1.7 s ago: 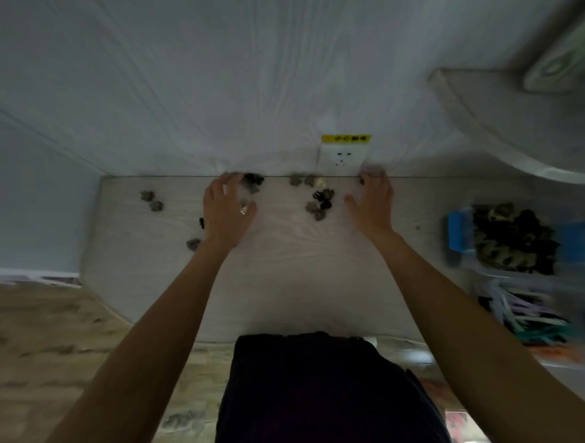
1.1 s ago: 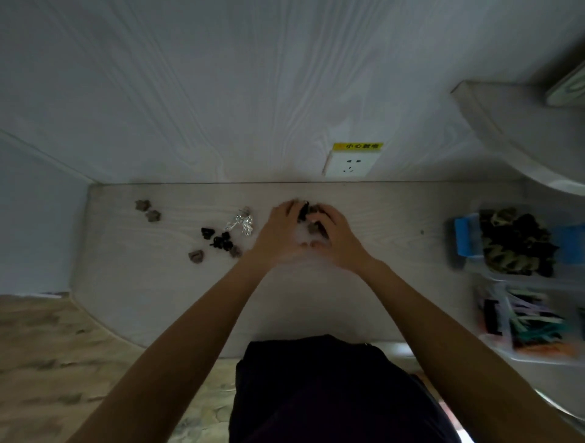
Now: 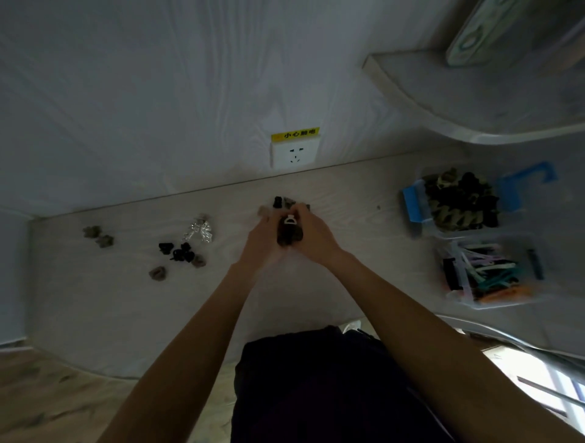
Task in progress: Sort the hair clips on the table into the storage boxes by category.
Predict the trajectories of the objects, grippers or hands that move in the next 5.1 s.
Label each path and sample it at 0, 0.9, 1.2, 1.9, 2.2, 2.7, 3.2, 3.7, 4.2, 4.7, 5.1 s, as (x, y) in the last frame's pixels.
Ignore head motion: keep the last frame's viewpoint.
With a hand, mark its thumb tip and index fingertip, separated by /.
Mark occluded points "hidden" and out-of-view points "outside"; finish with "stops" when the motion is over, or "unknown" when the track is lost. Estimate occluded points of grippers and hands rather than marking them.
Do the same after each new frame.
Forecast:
bunch of dark and beige claw clips: (290, 230) (458, 188) hidden hidden hidden hidden hidden hidden hidden hidden hidden
bunch of small black and grey clips: (284, 204) (284, 204) (284, 204) (273, 203) (259, 227) (278, 236) (460, 212) (488, 201) hidden hidden hidden
bunch of brown and black clips: (180, 260) (180, 260) (180, 260) (180, 260) (189, 259) (208, 266) (411, 212) hidden hidden hidden hidden
pair of olive flower clips: (99, 237) (99, 237) (99, 237) (99, 237) (99, 237) (99, 237) (99, 237) (99, 237) (99, 237) (99, 237) (181, 233)
left hand: (297, 233)/(291, 211) (446, 199)/(460, 175) (418, 199)/(421, 192) (185, 273)/(128, 257) (214, 269)/(176, 249) (215, 268)/(206, 256) (421, 224)/(418, 205) (440, 230)/(444, 223) (230, 262)/(216, 249) (130, 252)/(64, 228) (201, 255)/(179, 222)
right hand: (286, 236)/(289, 215) (485, 192)/(481, 183) (476, 196)/(468, 187) (259, 230)/(259, 200) (254, 231)/(254, 221) (268, 243)/(269, 232) (447, 213)/(449, 205) (494, 203)/(493, 186) (299, 257)/(291, 228) (212, 253)/(208, 206) (199, 250)/(195, 216)

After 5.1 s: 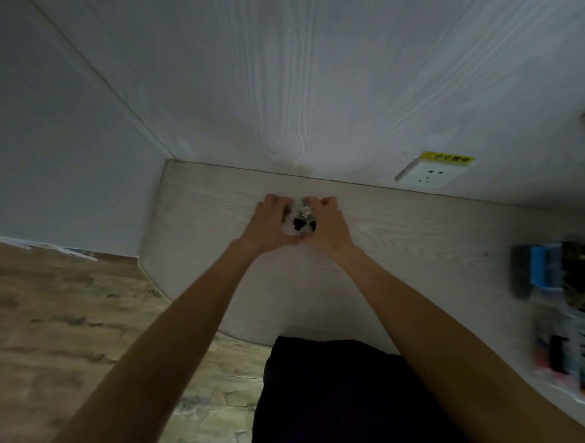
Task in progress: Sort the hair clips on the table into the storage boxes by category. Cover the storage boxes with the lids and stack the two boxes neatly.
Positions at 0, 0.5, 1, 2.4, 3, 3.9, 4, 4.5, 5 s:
silver metal hair clip: (305, 212) (327, 229) (403, 261) outside outside outside outside outside hidden
pair of olive flower clips: (286, 213) (302, 235) (339, 259) hidden hidden hidden hidden hidden hidden
left hand: (302, 240)/(289, 202) (304, 241)/(306, 224) (353, 268)/(351, 260) (584, 291)/outside (582, 294)/outside outside outside (556, 284)/(548, 249) (537, 271)/(530, 257)
right hand: (300, 234)/(304, 201) (332, 236)/(337, 227) (393, 273)/(402, 270) outside outside outside outside outside outside

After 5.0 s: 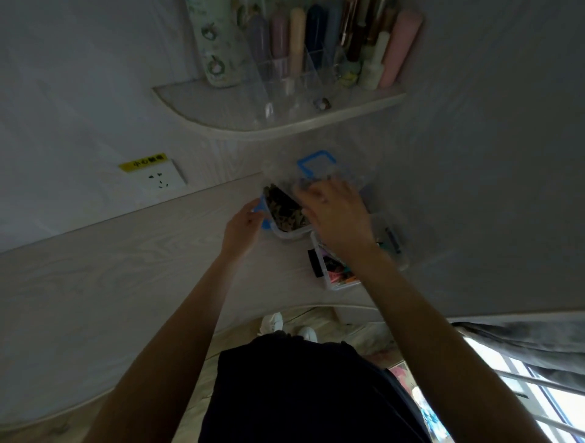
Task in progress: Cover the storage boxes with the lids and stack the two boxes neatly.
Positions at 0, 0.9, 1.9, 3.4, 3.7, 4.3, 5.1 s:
clear lid with blue handle: (318, 170) (306, 191) (306, 190) (299, 188) stops
clear box with black latches: (349, 258) (349, 258) (349, 258) (349, 258) (346, 260) (304, 274) (302, 273)
clear lid with bear sticker: hidden hidden hidden (359, 248) (347, 244) (305, 267) (304, 265)
left hand: (262, 210)/(262, 203) (274, 208)/(254, 186) (275, 208)/(270, 205) (287, 253)/(294, 255) (322, 258)/(303, 245) (271, 261)/(266, 248) (255, 257)/(261, 252)
right hand: (309, 210)/(303, 197) (343, 192)/(348, 178) (340, 189)/(351, 176) (321, 277)/(326, 268) (371, 250)/(379, 233) (351, 269)/(348, 259) (353, 270)/(349, 249)

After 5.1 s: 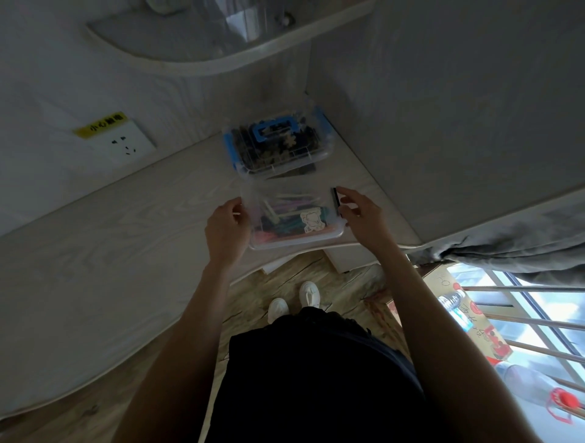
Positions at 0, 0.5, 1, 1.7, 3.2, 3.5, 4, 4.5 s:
clear box with blue latches: (278, 146) (278, 146) (278, 146) (278, 146) (278, 146) (278, 146) (281, 146) (295, 116)
clear box with black latches: (293, 219) (294, 218) (297, 216) (301, 220) (291, 155) (276, 127) (283, 124) (297, 90)
clear lid with bear sticker: (293, 210) (294, 209) (296, 208) (300, 212) (287, 137) (272, 104) (278, 101) (294, 66)
left hand: (243, 208)/(248, 203) (245, 206)/(242, 200) (249, 207)/(247, 200) (256, 210)/(247, 201) (241, 157)/(236, 146) (242, 126)/(231, 116) (247, 164)/(244, 167) (267, 127)/(255, 134)
right hand: (344, 207)/(337, 188) (349, 206)/(341, 191) (339, 204)/(339, 193) (341, 204)/(341, 193) (338, 151)/(341, 123) (319, 117)/(318, 100) (324, 166)/(320, 146) (329, 137)/(333, 104)

